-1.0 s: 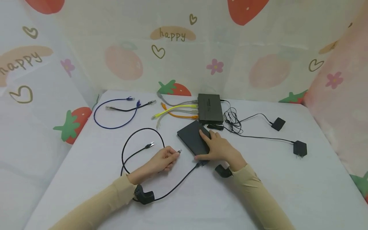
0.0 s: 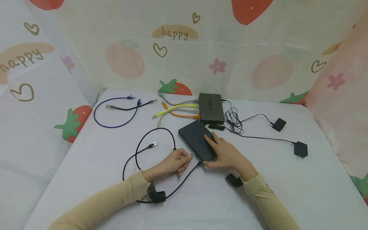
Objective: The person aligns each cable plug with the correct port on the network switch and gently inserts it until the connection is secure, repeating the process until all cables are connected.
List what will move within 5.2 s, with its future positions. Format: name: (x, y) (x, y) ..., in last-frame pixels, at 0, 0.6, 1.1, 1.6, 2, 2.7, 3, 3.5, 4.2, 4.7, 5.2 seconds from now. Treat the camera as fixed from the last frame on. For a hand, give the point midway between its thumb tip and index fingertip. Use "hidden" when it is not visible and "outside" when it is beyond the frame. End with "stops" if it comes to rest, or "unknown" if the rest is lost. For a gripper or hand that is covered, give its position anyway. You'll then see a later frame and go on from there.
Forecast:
long black ethernet cable: (148, 132) (146, 135) (144, 136) (145, 141) (146, 142) (138, 152) (138, 171) (126, 174) (128, 173) (127, 176) (124, 185)
left hand: (188, 155) (192, 153) (193, 153) (196, 153) (196, 153) (180, 142) (159, 137) (118, 141) (82, 149) (85, 148) (90, 152)

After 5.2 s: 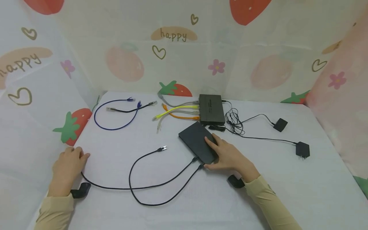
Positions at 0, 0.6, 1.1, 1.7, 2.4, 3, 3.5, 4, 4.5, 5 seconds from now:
long black ethernet cable: (124, 189) (125, 194) (126, 192) (125, 184) (139, 171) stops
left hand: (91, 155) (112, 146) (125, 142) (135, 130) (134, 107) (159, 80) (158, 92) (140, 104) (135, 104) (138, 102)

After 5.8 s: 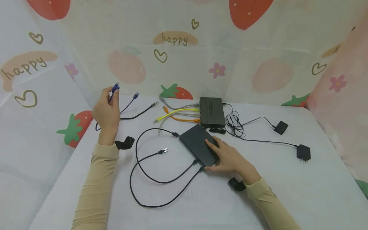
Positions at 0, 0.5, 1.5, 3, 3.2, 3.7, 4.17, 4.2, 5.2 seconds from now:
blue ethernet cable: (97, 128) (88, 128) (138, 123) (171, 130) (141, 157) (128, 156) (127, 160) (127, 160) (135, 158)
left hand: (119, 92) (113, 91) (145, 90) (173, 132) (177, 140) (170, 145) (177, 154) (178, 154) (187, 154)

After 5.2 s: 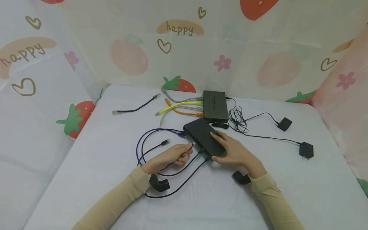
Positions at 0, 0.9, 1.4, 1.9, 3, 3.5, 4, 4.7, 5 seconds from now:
long black ethernet cable: (143, 156) (143, 156) (143, 156) (143, 156) (143, 156) (140, 162) (135, 159) (130, 160) (131, 160)
long black ethernet cable with silver plug: (148, 196) (148, 196) (148, 196) (148, 196) (148, 196) (141, 194) (136, 191) (130, 192) (130, 192)
blue ethernet cable: (137, 152) (140, 153) (139, 152) (139, 152) (142, 137) (136, 157) (126, 152) (120, 153) (119, 154)
left hand: (189, 148) (193, 147) (194, 146) (195, 144) (173, 135) (148, 128) (130, 125) stops
right hand: (207, 143) (207, 144) (207, 143) (207, 143) (206, 144) (206, 145) (204, 145) (191, 147) (146, 156)

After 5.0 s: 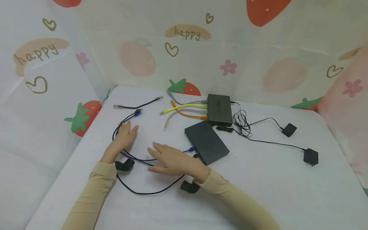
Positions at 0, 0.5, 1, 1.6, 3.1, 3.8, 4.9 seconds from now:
long black ethernet cable: (136, 160) (125, 155) (124, 156) (148, 175) stops
long black ethernet cable with silver plug: (134, 192) (123, 185) (129, 180) (141, 192) stops
blue ethernet cable: (125, 153) (116, 149) (127, 151) (117, 142) stops
short black ethernet cable: (139, 107) (139, 107) (139, 107) (139, 107) (140, 103) (142, 106) (157, 106)
left hand: (134, 123) (133, 120) (146, 128) (157, 120) (147, 101) (151, 100) (167, 108)
right hand: (150, 156) (127, 172) (130, 173) (131, 171) (132, 173) stops

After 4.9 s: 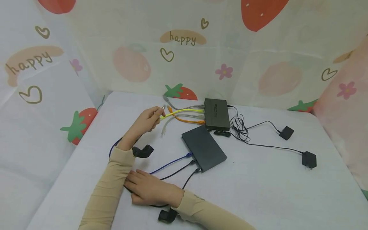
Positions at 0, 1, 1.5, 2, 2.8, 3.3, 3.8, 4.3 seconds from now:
short black ethernet cable: (152, 116) (164, 149) (168, 149) (168, 149) (170, 150) (169, 156) (167, 159) (167, 161)
left hand: (164, 113) (178, 138) (180, 140) (180, 139) (183, 142) (186, 146) stops
right hand: (129, 182) (153, 173) (196, 146) stops

